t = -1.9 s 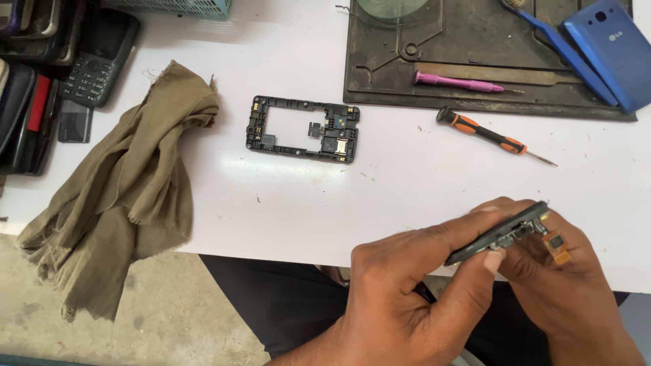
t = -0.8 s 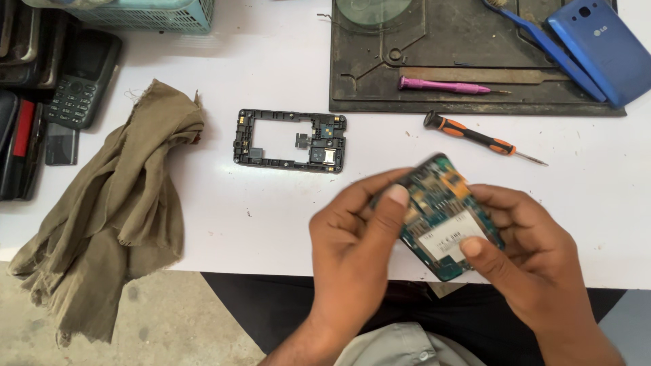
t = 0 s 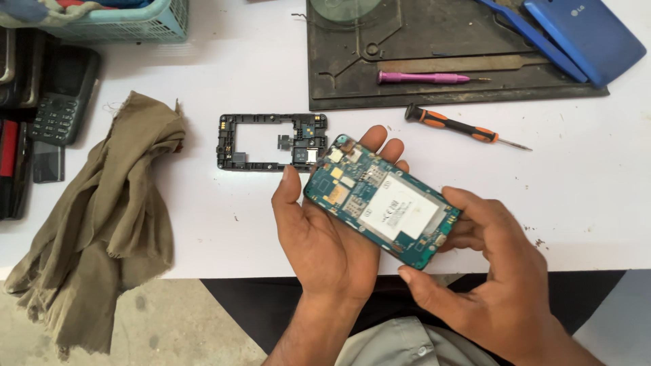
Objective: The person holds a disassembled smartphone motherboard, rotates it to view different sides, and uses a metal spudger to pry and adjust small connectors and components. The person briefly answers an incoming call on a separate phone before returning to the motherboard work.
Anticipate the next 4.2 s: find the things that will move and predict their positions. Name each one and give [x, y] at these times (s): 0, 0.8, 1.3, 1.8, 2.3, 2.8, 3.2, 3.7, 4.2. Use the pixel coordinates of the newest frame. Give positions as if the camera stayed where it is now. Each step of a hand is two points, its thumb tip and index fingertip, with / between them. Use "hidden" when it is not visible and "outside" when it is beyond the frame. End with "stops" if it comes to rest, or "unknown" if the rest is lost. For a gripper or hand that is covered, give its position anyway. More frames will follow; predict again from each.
opened smartphone with exposed green motherboard: [381, 201] [402, 224] [405, 229] [400, 225] [402, 221] [411, 233] [416, 235] [418, 227] [417, 226]
left hand: [288, 174]/[355, 140] [326, 172]/[369, 140] [319, 175]/[364, 140] [326, 175]/[370, 142] [415, 203]/[410, 181] [438, 225]/[441, 201] [445, 227]/[445, 204] [459, 226]/[445, 211] [456, 224]/[441, 209]
right hand: [407, 270]/[454, 190] [450, 300]/[474, 235] [490, 291]/[496, 226] [458, 263]/[445, 231] [462, 267]/[455, 239] [472, 261]/[466, 259] [474, 263]/[474, 265] [477, 259]/[474, 259] [479, 260]/[473, 255]

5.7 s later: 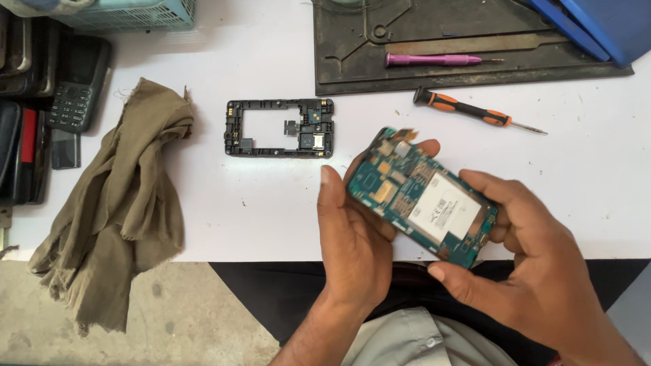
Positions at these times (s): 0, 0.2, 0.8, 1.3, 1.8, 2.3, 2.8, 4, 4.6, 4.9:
opened smartphone with exposed green motherboard: [422, 198] [407, 209] [396, 208] [391, 208] [383, 207] [384, 214] [396, 201] [407, 196] stops
left hand: [325, 169]/[400, 141] [309, 166]/[397, 139] [303, 158]/[389, 144] [301, 165]/[379, 146] [294, 177]/[370, 151] [282, 210]/[369, 156] [381, 199]/[369, 144] [375, 189]/[375, 150] [375, 192]/[368, 148] [373, 191]/[366, 147]
right hand: [437, 270]/[462, 184] [431, 290]/[451, 194] [461, 255]/[459, 203] [461, 247]/[460, 215] [424, 266]/[444, 209] [431, 272]/[443, 221] [432, 255]/[444, 210] [443, 250]/[456, 210] [443, 257]/[454, 214] [442, 258]/[453, 213]

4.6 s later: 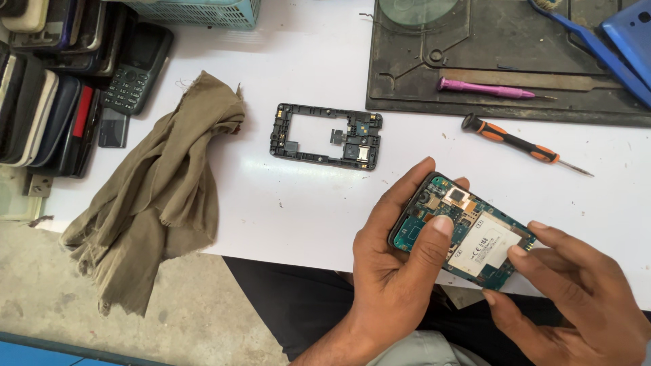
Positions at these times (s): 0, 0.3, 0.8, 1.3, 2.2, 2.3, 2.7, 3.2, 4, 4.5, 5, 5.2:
opened smartphone with exposed green motherboard: [462, 232] [459, 230] [457, 229] [448, 226] [450, 224] [450, 223] [457, 225] [464, 224] [490, 207] [486, 209] [471, 224] [472, 225]
left hand: [440, 220]/[431, 167] [438, 218]/[428, 166] [434, 217]/[422, 165] [413, 210]/[414, 172] [417, 199]/[420, 171] [433, 207]/[422, 173] [443, 214]/[423, 177] [450, 215]/[433, 189] [478, 231]/[478, 188] [473, 230]/[475, 193] [447, 208]/[443, 160] [445, 209]/[440, 161]
right hand: [489, 300]/[511, 253] [487, 300]/[509, 252] [486, 295]/[509, 254] [486, 291]/[507, 250] [514, 266]/[498, 234] [515, 263]/[497, 236] [518, 269]/[505, 241] [502, 282]/[505, 247] [524, 237]/[498, 223] [507, 251]/[496, 238] [497, 285]/[505, 237] [500, 286]/[512, 235]

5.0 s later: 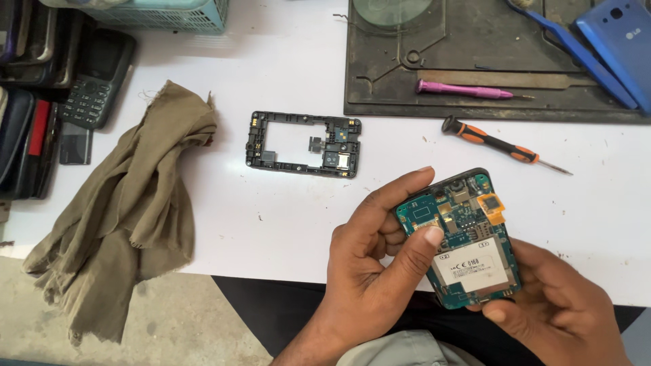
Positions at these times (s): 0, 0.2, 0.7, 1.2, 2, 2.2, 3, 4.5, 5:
opened smartphone with exposed green motherboard: [460, 238] [461, 239] [463, 242] [468, 249] [448, 237] [447, 237] [431, 232] [412, 244] [417, 248]
left hand: [433, 232]/[426, 174] [430, 232]/[423, 175] [434, 234]/[432, 182] [443, 255]/[444, 211] [415, 237]/[407, 183] [412, 235]/[405, 184] [410, 244]/[383, 192] [382, 205]/[420, 184] [421, 240]/[424, 194]
right hand: [489, 299]/[495, 245] [493, 299]/[502, 242] [490, 297]/[505, 241] [486, 291]/[494, 244] [477, 290]/[496, 232] [476, 291]/[496, 235] [454, 293]/[484, 230] [478, 296]/[474, 286] [453, 317]/[486, 266]

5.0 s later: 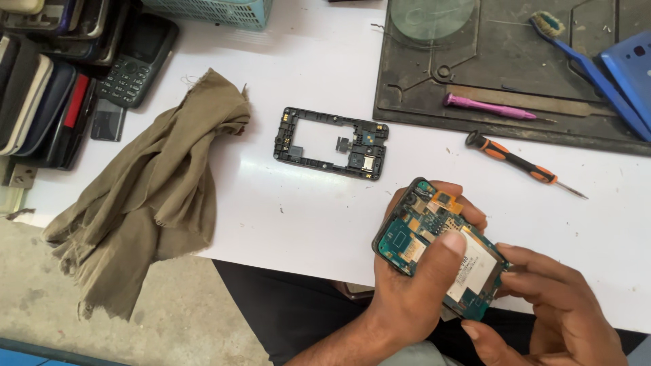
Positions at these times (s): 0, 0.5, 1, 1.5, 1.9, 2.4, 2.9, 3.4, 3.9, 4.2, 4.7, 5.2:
opened smartphone with exposed green motherboard: [440, 248] [442, 253] [441, 255] [435, 254] [438, 255] [444, 252] [452, 262] [450, 259] [433, 254] [440, 255] [447, 256] [428, 253]
left hand: [452, 236]/[453, 195] [460, 254]/[453, 202] [464, 258]/[455, 207] [457, 251]/[452, 223] [462, 258]/[453, 219] [464, 262]/[463, 207] [363, 261]/[449, 192] [360, 250]/[449, 202] [349, 235]/[431, 197] [361, 228]/[430, 195] [373, 223]/[434, 196] [397, 222]/[425, 192]
right hand: [469, 322]/[508, 272] [477, 323]/[509, 278] [475, 325]/[506, 283] [469, 322]/[502, 280] [470, 319]/[502, 277] [470, 311]/[500, 272] [478, 319]/[510, 280] [471, 318]/[501, 278] [464, 318]/[494, 272] [479, 319]/[518, 268] [491, 321]/[533, 269] [470, 315]/[510, 264]

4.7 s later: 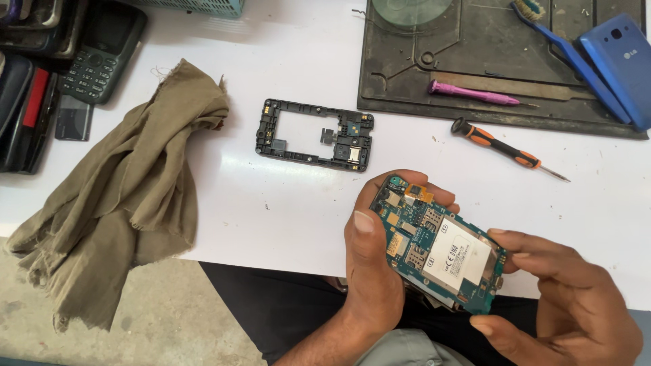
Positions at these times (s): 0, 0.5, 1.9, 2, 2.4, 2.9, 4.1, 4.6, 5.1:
opened smartphone with exposed green motherboard: [437, 244] [418, 242] [461, 247] [465, 240] [481, 253] [496, 265] [512, 285] [496, 272] [486, 269]
left hand: [362, 214]/[422, 184] [386, 212]/[414, 180] [456, 256]/[449, 197] [451, 239]/[439, 193] [454, 239]/[438, 203] [484, 255]/[471, 228] [510, 281]/[506, 262] [495, 253]/[488, 242] [473, 247]/[466, 236]
right hand: [482, 306]/[522, 252] [461, 302]/[500, 249] [522, 264]/[517, 245] [531, 262]/[525, 245] [540, 267]/[523, 253] [538, 273]/[527, 264] [516, 289]/[518, 279] [548, 283]/[531, 256] [557, 276]/[537, 264]

